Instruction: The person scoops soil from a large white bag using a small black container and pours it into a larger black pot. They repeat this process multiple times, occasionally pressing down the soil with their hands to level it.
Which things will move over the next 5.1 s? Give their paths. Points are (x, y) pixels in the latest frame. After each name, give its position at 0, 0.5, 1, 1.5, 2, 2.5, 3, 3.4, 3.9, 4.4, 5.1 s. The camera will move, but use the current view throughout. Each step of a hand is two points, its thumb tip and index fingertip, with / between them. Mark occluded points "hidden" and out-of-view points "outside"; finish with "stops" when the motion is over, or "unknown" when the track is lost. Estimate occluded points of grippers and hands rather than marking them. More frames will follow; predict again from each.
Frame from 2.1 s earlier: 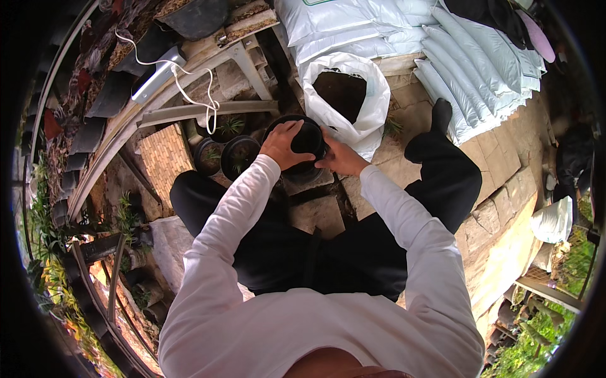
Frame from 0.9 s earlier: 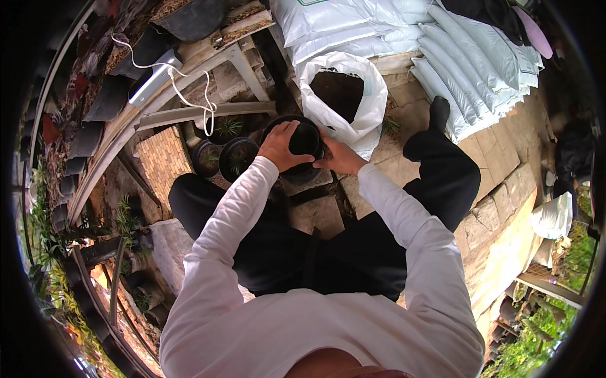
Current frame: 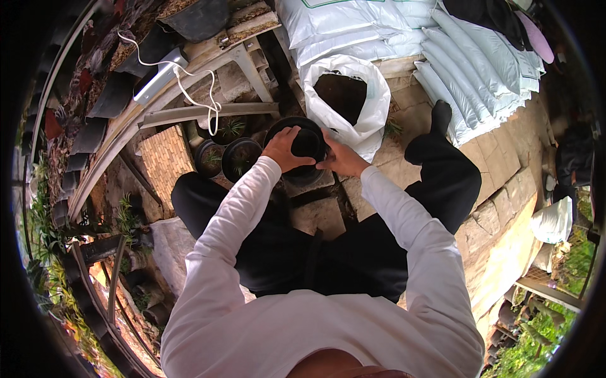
small black plastic container: (302, 145) (309, 147) (307, 135) (293, 138) (298, 149) (303, 149) (290, 144) (294, 158) (301, 145) (307, 136) (295, 135)
left hand: (312, 163)/(298, 125) (315, 164)/(303, 127) (314, 152)/(296, 117) (301, 161)/(288, 126) (304, 167)/(297, 132) (311, 165)/(303, 131) (294, 166)/(289, 125) (291, 177)/(299, 139) (302, 167)/(304, 130) (312, 155)/(305, 121) (299, 153)/(288, 122)

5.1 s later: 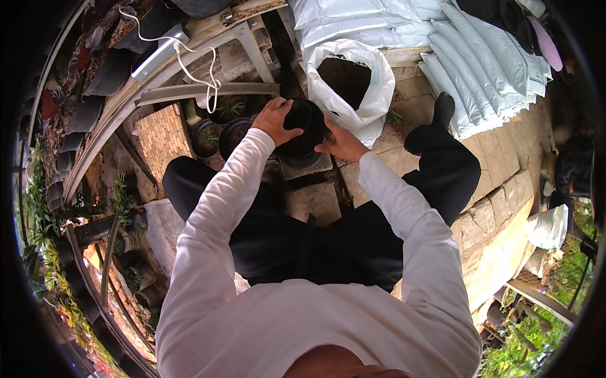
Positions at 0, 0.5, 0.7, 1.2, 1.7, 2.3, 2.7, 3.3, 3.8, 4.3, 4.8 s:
small black plastic container: (295, 116) (292, 118) (284, 121) (291, 128) (305, 84) (340, 74) (346, 73) (341, 93) (356, 68) (357, 68) (357, 76)
left hand: (298, 134)/(290, 102) (297, 134)/(288, 103) (287, 136)/(280, 106) (290, 148)/(289, 116) (307, 103)/(295, 58) (336, 96)/(335, 45) (330, 92)/(319, 50) (324, 94)/(314, 54) (322, 95)/(312, 55) (319, 97)/(310, 57) (319, 99)/(309, 59)
right hand: (317, 149)/(321, 115) (316, 150)/(324, 114) (319, 150)/(325, 114) (316, 148)/(325, 111) (327, 115)/(334, 99) (350, 69)/(354, 67) (355, 89)/(361, 64) (338, 97)/(344, 97) (362, 72)/(370, 64) (366, 76)/(373, 60) (366, 85)/(373, 66)

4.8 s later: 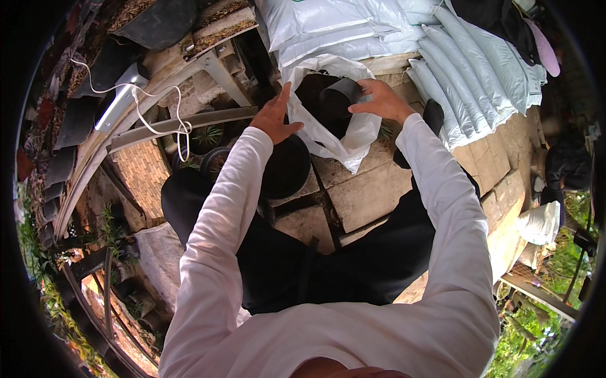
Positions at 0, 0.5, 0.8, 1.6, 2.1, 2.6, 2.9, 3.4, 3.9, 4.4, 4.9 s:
small black plastic container: (340, 96) (352, 82) (327, 100) (279, 140) (294, 147) (293, 151) (294, 149) (343, 83) (326, 114) (331, 89) (343, 91)
left hand: (299, 126)/(286, 81) (294, 129)/(279, 85) (275, 125)/(260, 87) (241, 138)/(228, 108) (246, 140)/(229, 109) (251, 140)/(237, 108) (256, 136)/(242, 104) (288, 128)/(276, 95) (295, 129)/(286, 95) stops
right hand: (351, 107)/(357, 82) (361, 95)/(362, 79) (344, 112)/(347, 87) (290, 159)/(297, 117) (311, 166)/(309, 125) (315, 170)/(306, 128) (319, 168)/(306, 125) (347, 97)/(354, 70) (329, 130)/(334, 113) (345, 97)/(348, 91) (356, 105)/(361, 78)

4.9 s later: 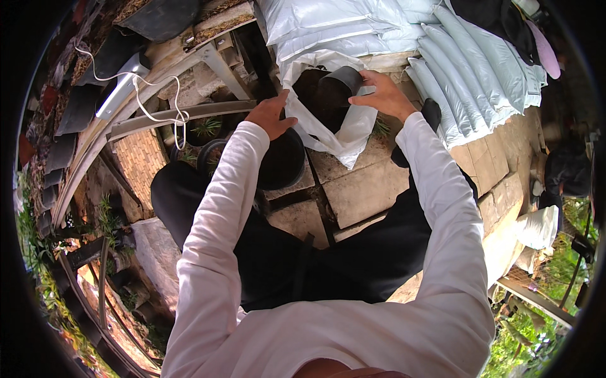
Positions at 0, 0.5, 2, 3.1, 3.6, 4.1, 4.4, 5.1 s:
small black plastic container: (340, 86) (344, 80) (296, 132) (267, 128) (272, 134) (267, 125) (273, 143) (271, 143)
left hand: (293, 121)/(286, 90) (290, 124)/(282, 91) (253, 132)/(239, 100) (235, 131)/(223, 103) (283, 156)/(267, 104) (280, 148)/(265, 105) (281, 160)/(271, 125) (275, 157)/(272, 122)
right hand: (351, 100)/(358, 74) (356, 97)/(365, 68) (311, 148)/(310, 111) (289, 147)/(277, 108) (284, 136)/(291, 138) (298, 159)/(307, 127) (298, 177)/(307, 133) (294, 176)/(305, 134)

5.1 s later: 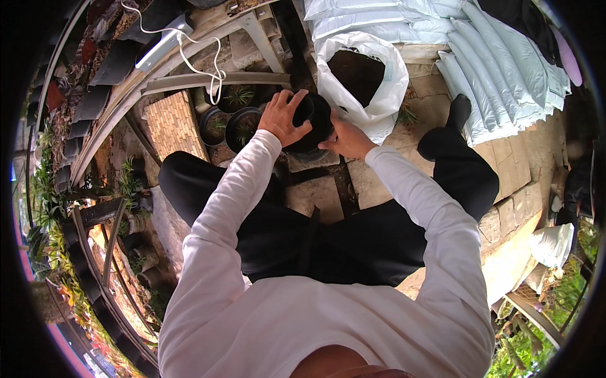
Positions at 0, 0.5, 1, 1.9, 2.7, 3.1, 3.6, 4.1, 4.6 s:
small black plastic container: (302, 112) (304, 126) (307, 128) hidden (303, 130) (303, 130) (306, 120) (302, 110) (310, 116)
left hand: (305, 126)/(305, 92) (315, 129)/(306, 105) (321, 133)/(307, 108) (321, 46)/(306, 55) (322, 66)/(311, 54) (308, 149)/(310, 108) (311, 138)/(302, 101) (310, 128)/(295, 95) (318, 130)/(303, 96)

